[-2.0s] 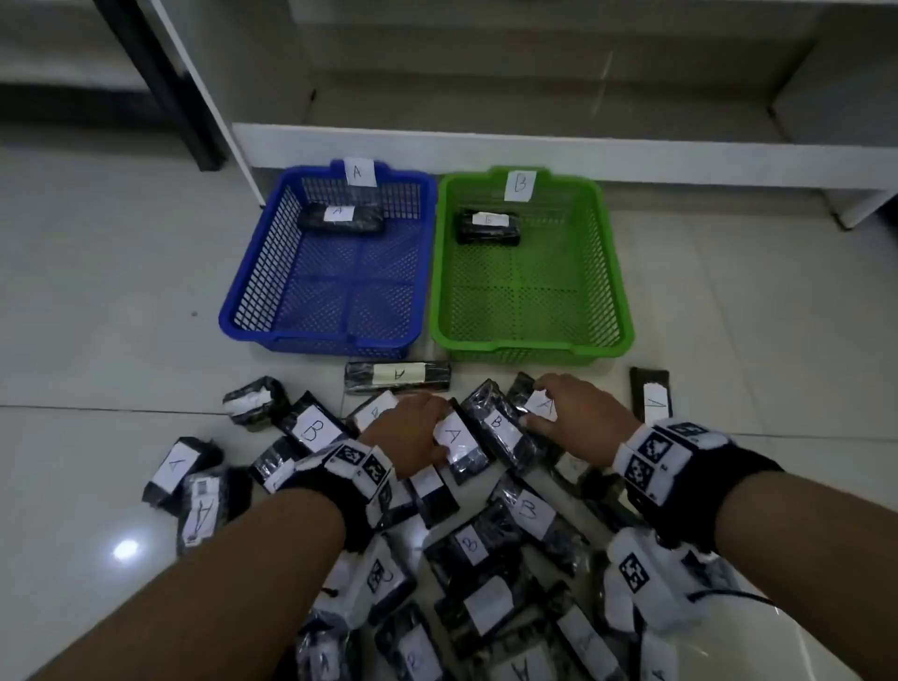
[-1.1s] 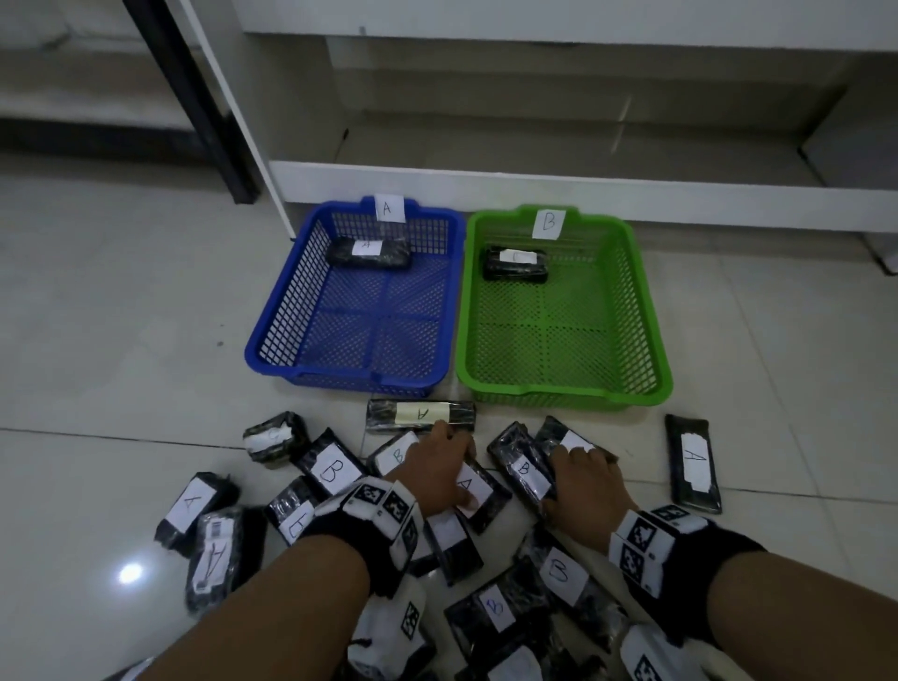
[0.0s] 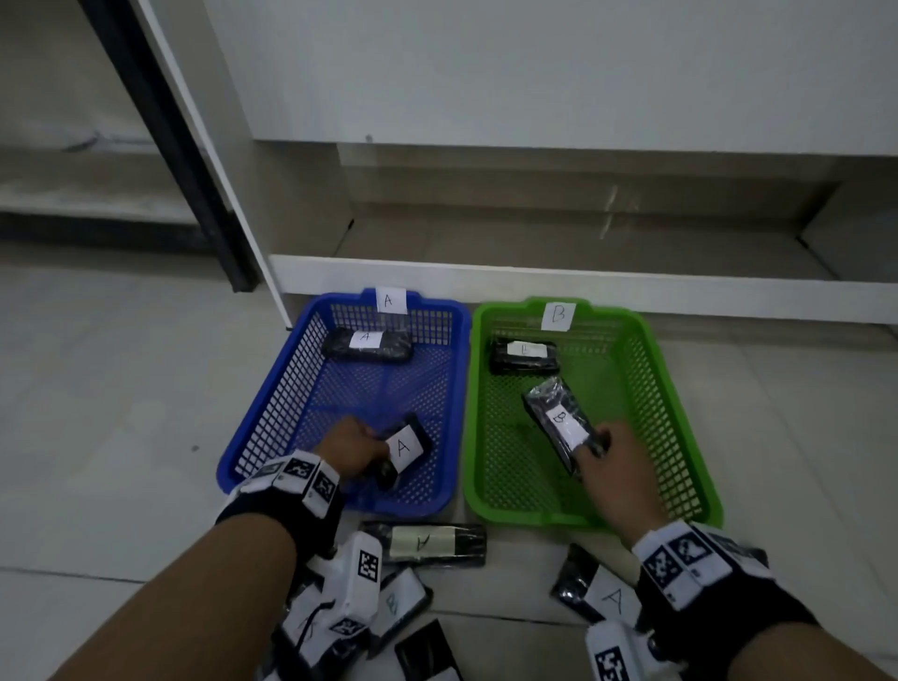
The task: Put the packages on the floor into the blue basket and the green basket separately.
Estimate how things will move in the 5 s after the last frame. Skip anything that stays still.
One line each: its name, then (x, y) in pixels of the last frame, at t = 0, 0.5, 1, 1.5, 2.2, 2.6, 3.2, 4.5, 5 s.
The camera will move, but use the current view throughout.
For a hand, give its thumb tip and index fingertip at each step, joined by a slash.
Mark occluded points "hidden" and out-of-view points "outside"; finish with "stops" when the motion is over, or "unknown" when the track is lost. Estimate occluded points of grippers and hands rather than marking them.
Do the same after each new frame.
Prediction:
small black package labeled A: (403, 448) (402, 467) stops
long shiny black package labeled B: (564, 423) (534, 463) (553, 462) stops
small black package labeled B: (400, 601) (400, 601) (400, 601) (399, 593) (471, 453) (529, 465) (523, 480) (509, 482) (509, 482)
long flat black package with white label: (428, 656) (428, 656) (428, 656) (447, 672) (603, 440) (622, 444) (598, 465) stops
glossy black package labeled A: (600, 591) (600, 591) (600, 591) (600, 591) (600, 591) (600, 591) (600, 591) (603, 603) (362, 409)
long flat black package labeled A: (757, 608) (757, 608) (757, 608) (757, 608) hidden hidden hidden (758, 566) (611, 387)
left hand: (385, 456)/(379, 463) (392, 446)/(380, 442) (347, 599)/(349, 571) (403, 623)/(389, 568) (476, 477)/(454, 430) (520, 477)/(503, 451) (510, 486)/(489, 470) (596, 649)/(591, 570) (374, 453)/(337, 407)
right hand: (577, 446)/(586, 443) (557, 472)/(573, 504) (470, 573)/(474, 556) outside/(459, 670) (634, 489)/(632, 417) (642, 474)/(630, 453) (634, 485)/(637, 503) (739, 618)/(797, 572) (585, 442)/(626, 401)

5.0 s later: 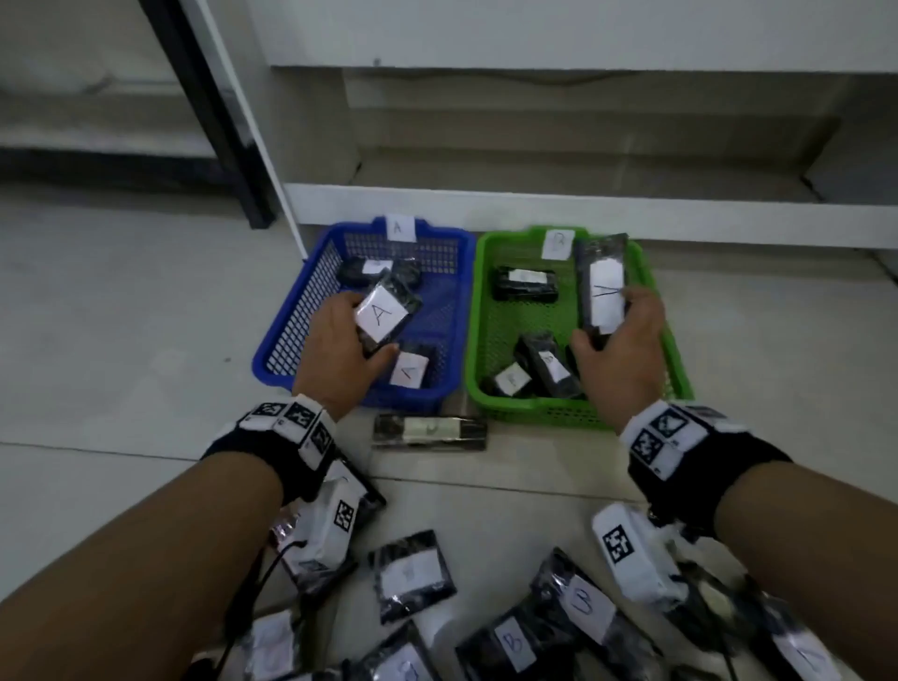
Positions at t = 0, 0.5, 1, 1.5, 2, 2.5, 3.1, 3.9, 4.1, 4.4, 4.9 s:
glossy black package labeled A: (383, 312) (350, 338) (357, 359) stops
long flat black package labeled A: (605, 288) (397, 299) (420, 327) (431, 323) stops
long package with cream label A: (429, 431) (429, 431) (429, 431) (429, 431) (429, 431) (441, 451) (383, 329) (387, 353) (387, 350) hidden hidden
square black package labeled B: (411, 574) (411, 574) (411, 574) (411, 574) (411, 574) (422, 578) (554, 326) (626, 357) (616, 365) (606, 373) (606, 373)
left hand: (394, 347)/(361, 308) (349, 354)/(328, 325) (333, 363)/(335, 362) (300, 361)/(312, 343) (378, 469)/(392, 429) (403, 466)/(415, 435) (355, 368)/(347, 353) (379, 370)/(358, 391) (377, 344)/(363, 349) (426, 425)/(436, 397) outside
right hand: (579, 332)/(617, 296) (390, 328)/(409, 307) (432, 344)/(439, 327) (405, 339)/(401, 324) (457, 472)/(474, 443) (408, 598)/(426, 536) (549, 333)/(548, 324) (639, 366)/(654, 361) (637, 374)/(645, 390) (601, 365)/(606, 356) outside

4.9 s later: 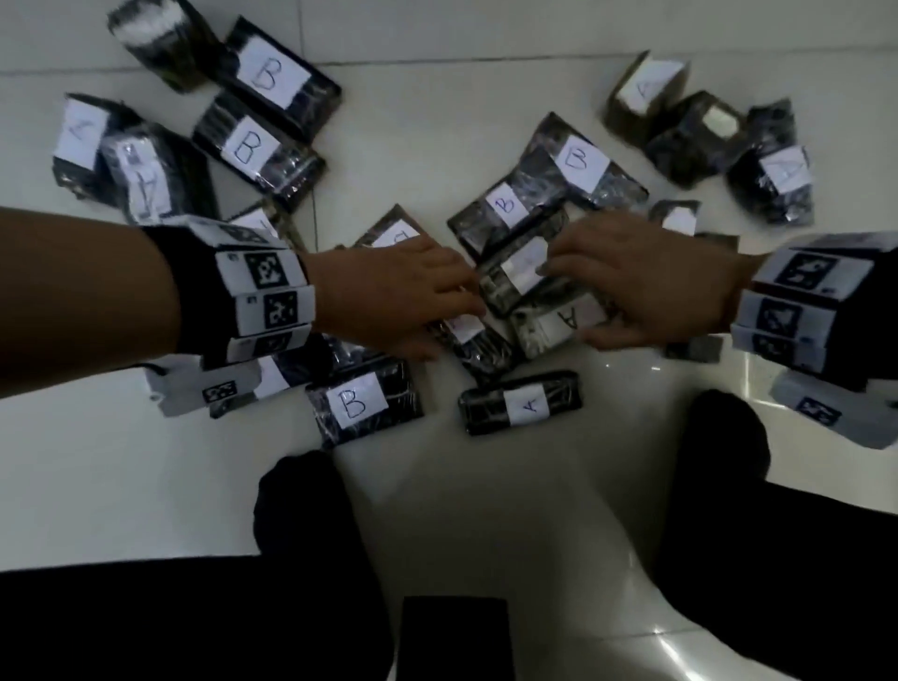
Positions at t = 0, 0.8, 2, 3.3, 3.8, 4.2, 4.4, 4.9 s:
narrow dark package labeled B: (473, 337) (444, 210) outside hidden hidden hidden outside outside
olive wrapped package labeled A: (561, 323) (547, 255) outside outside outside outside stops
small olive package with crumpled label: (161, 35) (161, 35) (161, 35) (161, 35) (161, 35) (161, 35) (161, 35) (151, 1)
flat black package labeled B: (275, 74) (275, 74) (275, 74) (275, 74) (275, 74) (275, 74) (275, 74) (243, 19)
left hand: (440, 354)/(476, 306) (424, 237)/(432, 171) outside outside outside outside outside (191, 4)/outside
right hand: (564, 327)/(545, 269) (562, 280)/(546, 221) outside outside outside outside outside (247, 47)/outside

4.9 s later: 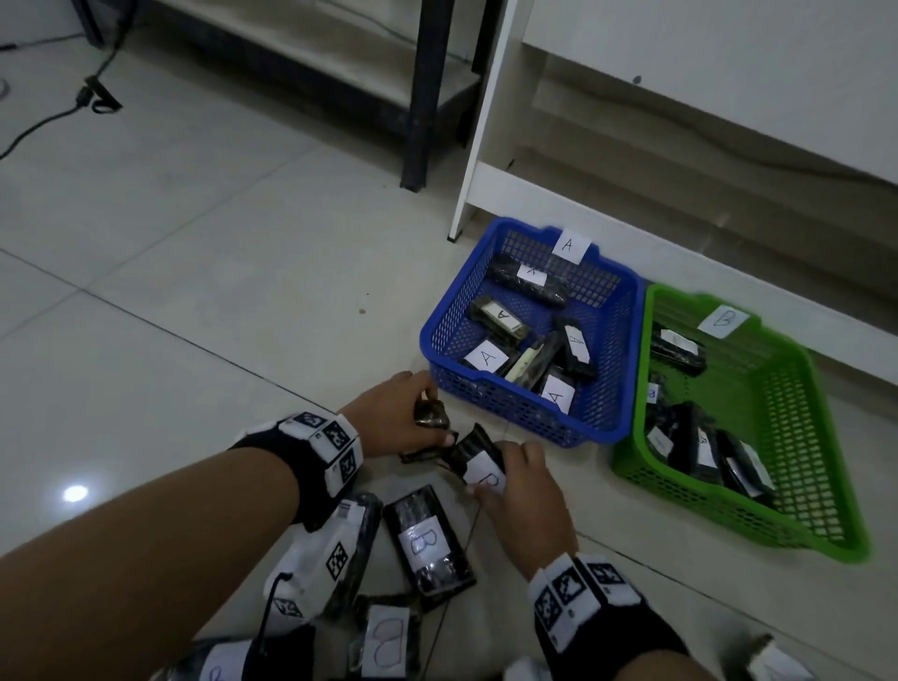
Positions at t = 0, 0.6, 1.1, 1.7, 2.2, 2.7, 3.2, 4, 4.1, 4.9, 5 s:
small olive package with crumpled label: (428, 425) (630, 362) (759, 368) (720, 396) (730, 409) (720, 402) stops
flat black package labeled B: (478, 463) (843, 405) (866, 431) (780, 404) (768, 425) stops
small olive package labeled A: (775, 663) (775, 663) (775, 663) (775, 663) (775, 663) (775, 663) (774, 680) (704, 471) (662, 405) (499, 363) (505, 365)
dark package with small cream label: hidden hidden hidden hidden hidden outside outside (832, 517) (774, 442) (572, 388) (572, 386)
left hand: (451, 439)/(436, 401) (633, 397)/(613, 335) (747, 370)/(734, 351) (720, 381)/(701, 371) (741, 431)/(733, 393) (871, 605)/outside outside/(783, 624) (714, 472)/(707, 450) (672, 402)/(669, 382) (507, 352)/(492, 335) (507, 355)/(494, 317)
right hand: (471, 478)/(487, 449) (841, 425)/(875, 394) (882, 462)/(877, 429) (763, 438)/(767, 409) (735, 449)/(751, 423) outside/(886, 513) outside (780, 550)/(794, 501) (729, 467)/(740, 426) (564, 390)/(570, 374) (566, 390)/(575, 372)

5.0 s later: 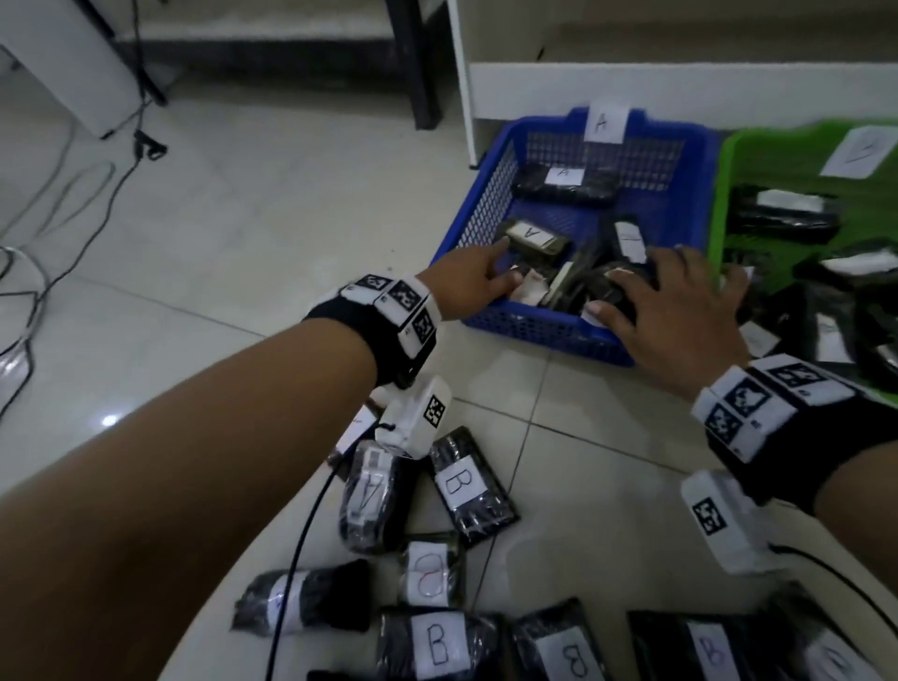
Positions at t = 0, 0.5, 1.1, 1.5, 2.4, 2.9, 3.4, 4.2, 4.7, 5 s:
thick plastic-wrapped package labeled A: (376, 494) (376, 494) (386, 506) (485, 341) (522, 251) (512, 254) (504, 255) stops
glossy black package labeled B: (469, 484) (469, 484) (474, 475) (674, 298) outside outside hidden hidden outside outside
short black package labeled A: (356, 430) (356, 430) (356, 430) (356, 430) (356, 430) (356, 430) (356, 430) (365, 446) (444, 396) (553, 273)
small package with red B label: (429, 573) (429, 573) (429, 573) (429, 573) (429, 573) (429, 573) (429, 573) (441, 569) (567, 411) (752, 298)
left hand: (521, 275)/(507, 236) (358, 388)/(366, 348) (380, 529)/(426, 439) (485, 331)/(471, 272) (514, 245)/(482, 252) (505, 247)/(498, 257) (405, 318)/(408, 281) (352, 473)/(382, 408) (461, 383)/(458, 347) (541, 253)/(551, 242)
right hand: (597, 298)/(617, 274) (453, 392)/(474, 347) (477, 504)/(497, 457) (683, 331)/(705, 269) outside outside (803, 279)/(832, 259) (451, 588)/(419, 508) (575, 411)/(562, 379) (773, 292)/(793, 261)

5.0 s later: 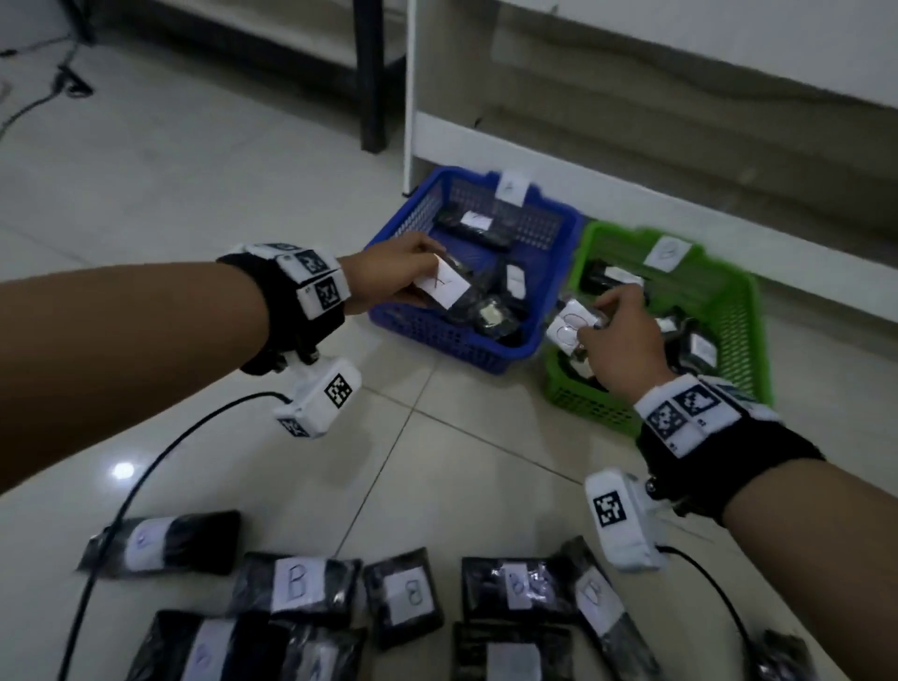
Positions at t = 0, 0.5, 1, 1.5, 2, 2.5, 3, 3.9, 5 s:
short black package labeled A: (445, 284) (507, 260) (516, 296) (509, 292) stops
small package with red B label: (572, 326) (648, 322) (617, 330) (622, 322) stops
long black package with blue B label: (161, 543) (161, 543) (161, 543) (161, 543) (161, 543) (228, 491) (470, 350) (678, 397) (683, 388)
wide black package labeled B: (296, 586) (296, 586) (296, 586) (296, 586) (296, 586) (277, 563) (587, 363) (722, 387) (728, 401)
left hand: (438, 266)/(447, 261) (500, 262)/(481, 248) (512, 289)/(501, 283) (378, 362)/(402, 333) (129, 584)/(194, 480) (195, 511)/(202, 477) (453, 381)/(444, 347) (652, 394)/(672, 352) (597, 647)/(629, 583)
right hand: (583, 323)/(596, 304) (665, 325)/(670, 315) (619, 343)/(628, 336) (495, 323)/(501, 301) (276, 581)/(288, 499) (313, 559)/(308, 535) (588, 368)/(597, 347) (730, 404)/(735, 395) (734, 617)/(807, 584)

